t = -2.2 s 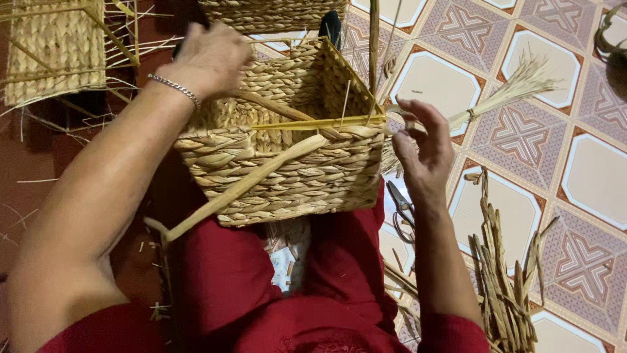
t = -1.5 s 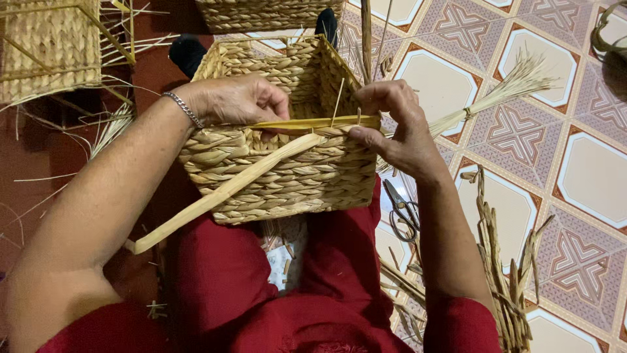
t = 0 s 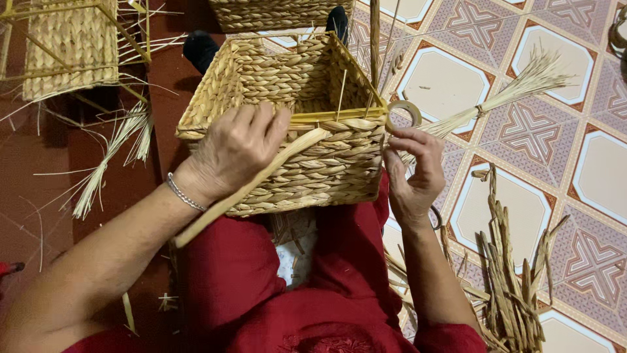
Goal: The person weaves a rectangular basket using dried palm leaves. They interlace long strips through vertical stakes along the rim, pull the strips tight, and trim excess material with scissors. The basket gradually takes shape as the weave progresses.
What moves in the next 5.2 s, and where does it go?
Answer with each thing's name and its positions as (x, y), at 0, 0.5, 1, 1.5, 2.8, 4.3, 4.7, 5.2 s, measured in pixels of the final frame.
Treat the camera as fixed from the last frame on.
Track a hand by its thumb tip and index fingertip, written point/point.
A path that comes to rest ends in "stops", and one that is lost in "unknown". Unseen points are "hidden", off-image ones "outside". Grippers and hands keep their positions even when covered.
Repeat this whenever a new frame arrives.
long pale dried leaf strip: (250, 186) (250, 186) (250, 186) (281, 159) (295, 121) (320, 98) (325, 106) (325, 134)
tan dried leaf strip: (299, 127) (295, 143) (311, 203) (336, 147) (327, 167) (322, 176) stops
left hand: (271, 118)/(278, 104) (276, 166)/(280, 156) (324, 290)/(327, 274) (298, 168)/(279, 148) (280, 101)/(286, 101) (312, 91)/(316, 95) (315, 106)/(329, 112) (325, 141)/(334, 137)
right hand: (389, 148)/(393, 144) (371, 167)/(371, 158) (350, 187)/(341, 185) (354, 150)/(370, 143) (338, 179)/(355, 186) (337, 170)/(345, 144) stops

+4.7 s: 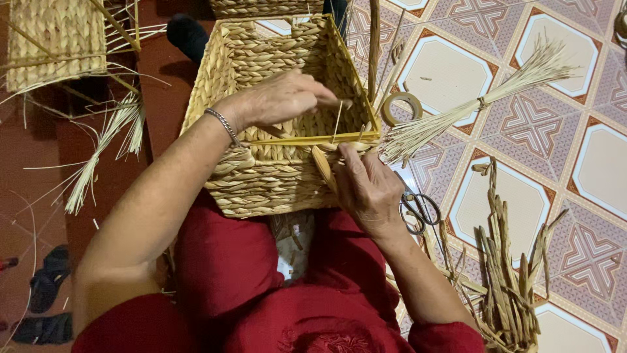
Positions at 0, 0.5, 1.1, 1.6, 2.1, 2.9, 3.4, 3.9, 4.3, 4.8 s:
long pale dried leaf strip: (328, 104) (329, 134) (338, 136) (350, 140) (354, 164) (441, 202) (459, 206) (344, 245) (407, 236) (403, 193)
tan dried leaf strip: (327, 175) (328, 176) (339, 205) stops
left hand: (316, 101)/(331, 106) (327, 137)/(336, 133) (336, 141)/(343, 140) (335, 132)/(352, 121) (326, 152)/(311, 109) (326, 146)/(323, 140) (345, 158)/(346, 148) (316, 176)/(316, 177) (338, 138)/(335, 138) (338, 135)/(321, 140)
right hand: (337, 166)/(345, 141) (338, 168)/(345, 144) (344, 166)/(346, 150) (342, 147)/(353, 148) (398, 190)/(397, 193) (523, 206)/(553, 158) (381, 144)/(378, 134) (336, 200)/(338, 187) (373, 188)/(372, 182) (390, 171)/(380, 167)

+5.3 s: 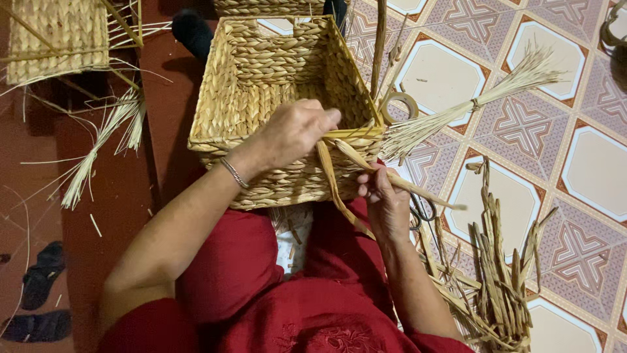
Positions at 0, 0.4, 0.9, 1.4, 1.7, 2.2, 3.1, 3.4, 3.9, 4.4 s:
rectangular woven basket: (285, 113) (285, 113) (283, 113) (282, 115) (283, 114) (282, 114) (284, 112) (284, 113) (286, 117) (292, 140)
long pale dried leaf strip: (397, 181) (384, 189) stops
tan dried leaf strip: (338, 201) (331, 216) (330, 218) (330, 218) (330, 218) (330, 218) (387, 155) (406, 145) (316, 204) (322, 220)
left hand: (333, 124)/(316, 139) (333, 134)/(326, 135) (330, 124)/(325, 128) (323, 121)/(318, 133) (317, 120)/(310, 123) (323, 131)/(321, 136) (324, 127)/(322, 127) (325, 126)/(323, 130) (317, 129)/(311, 136) (291, 135)/(285, 132)
right hand: (385, 172)/(373, 168) (361, 201)/(345, 205) (375, 133)/(375, 123) (368, 122)/(372, 132) (367, 120)/(372, 126) (377, 119)/(370, 113) (360, 140)/(359, 139) (375, 132)/(387, 136) (317, 232)/(318, 217) (410, 238)/(410, 236)

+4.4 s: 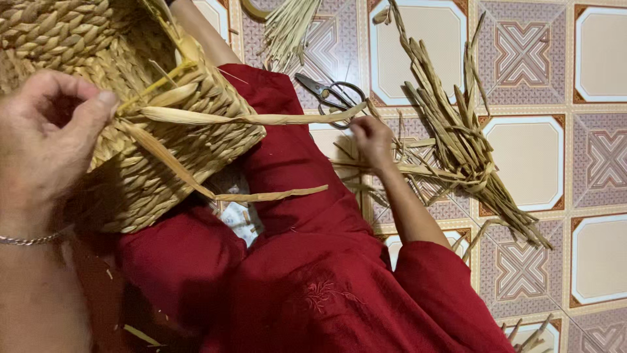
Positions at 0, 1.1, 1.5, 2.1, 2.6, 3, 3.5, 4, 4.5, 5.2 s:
rectangular woven basket: (122, 103) (79, 99) (70, 85) (57, 81) (67, 78) (55, 79) (77, 75) (102, 86) (99, 103) (98, 86)
long pale dried leaf strip: (255, 119) (255, 119) (255, 119) (157, 96) (143, 94) (166, 109) (197, 130) (230, 152) stops
long flat dried leaf strip: (392, 169) (346, 129) (319, 119) (296, 124) (298, 119) (159, 76) (173, 80) (276, 113) (279, 130) (237, 114)
bundle of thick dried leaves: (460, 142) (423, 144) (327, 99) (327, 99) (327, 99) (327, 99) (327, 99) (327, 99) (327, 99) (460, 102)
left hand: (104, 99)/(96, 100) (50, 133)/(56, 134) (147, 124)/(146, 114) (169, 121)/(160, 83) (173, 133)/(162, 102) (120, 56)/(130, 48) (159, 66)/(167, 65) (156, 82)/(168, 74) (141, 95)/(149, 89) (35, 85)/(20, 77)
right hand: (349, 123)/(348, 120) (358, 129)/(359, 123) (255, 109)/(245, 91) (191, 84)/(150, 70) (188, 98)/(147, 74) (167, 80)/(141, 71) (180, 99)/(158, 76) (315, 122)/(311, 114) (326, 140)/(325, 125) (435, 148)/(440, 137)

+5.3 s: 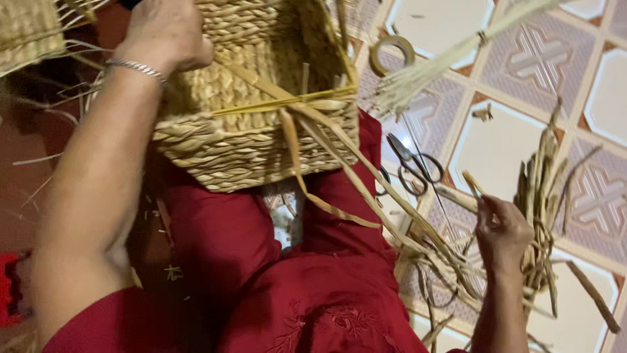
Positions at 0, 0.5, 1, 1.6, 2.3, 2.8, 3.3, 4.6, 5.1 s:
rectangular woven basket: (257, 83) (257, 83) (257, 83) (253, 71) (247, 72) stops
long pale dried leaf strip: (358, 183) (358, 183) (358, 183) (358, 183) (358, 183) (358, 183) (358, 183) (358, 183) (340, 129)
tan dried leaf strip: (306, 194) (306, 194) (306, 194) (306, 194) (292, 138) (332, 192) (353, 102) (337, 110) (342, 106)
long flat dried leaf strip: (323, 120) (269, 82) (222, 72) (245, 113) (274, 126) (319, 141) (334, 99) (340, 167) (340, 167)
left hand: (202, 47)/(188, 30) (152, 29)/(137, 12) (120, 7)/(116, 8) (261, 128)/(259, 110) (262, 130)/(254, 130) (324, 250)/(313, 219) (296, 118)/(302, 74) (303, 94)/(296, 94) (307, 82)/(300, 94)
right hand: (484, 204)/(483, 201) (378, 144)/(359, 134) (345, 121)/(343, 109) (341, 116)/(340, 109) (294, 156)/(302, 138) (317, 153)/(321, 128) (365, 98)/(377, 85) (335, 114)/(358, 118) (346, 110)/(359, 115)

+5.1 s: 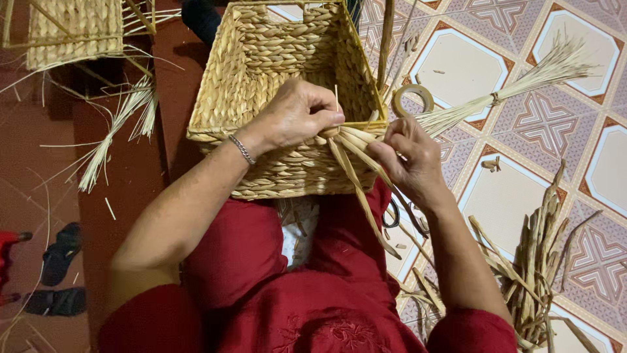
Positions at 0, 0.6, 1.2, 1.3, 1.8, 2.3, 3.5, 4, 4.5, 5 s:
long pale dried leaf strip: (367, 162) (362, 148) (370, 152) (370, 152) (364, 153) (355, 145) (375, 151) (391, 162) (386, 188) (382, 191)
tan dried leaf strip: (367, 142) (408, 163) (387, 142) (392, 144) (401, 142) (358, 137) (387, 144) (384, 131) (370, 139) (367, 140)
long flat dried leaf strip: (361, 196) (348, 164) (396, 170) (396, 173) (369, 162) (394, 189) (390, 161) (403, 183) (363, 166) (365, 169)
left hand: (340, 117)/(332, 126) (345, 112)/(335, 118) (337, 119)/(327, 127) (335, 122)/(325, 130) (341, 129)/(332, 128) (336, 127)/(321, 128) (332, 150)/(361, 126) (358, 143)/(356, 121) (348, 146)/(339, 148) (353, 139)/(345, 131)
right hand: (372, 146)/(382, 152) (339, 187)/(370, 182) (396, 169)/(416, 181) (398, 171)/(415, 182) (353, 171)/(381, 157) (360, 158)/(388, 171) (386, 151)/(393, 135) (385, 136)/(387, 125) (366, 143)/(383, 143) (361, 140)/(380, 140)

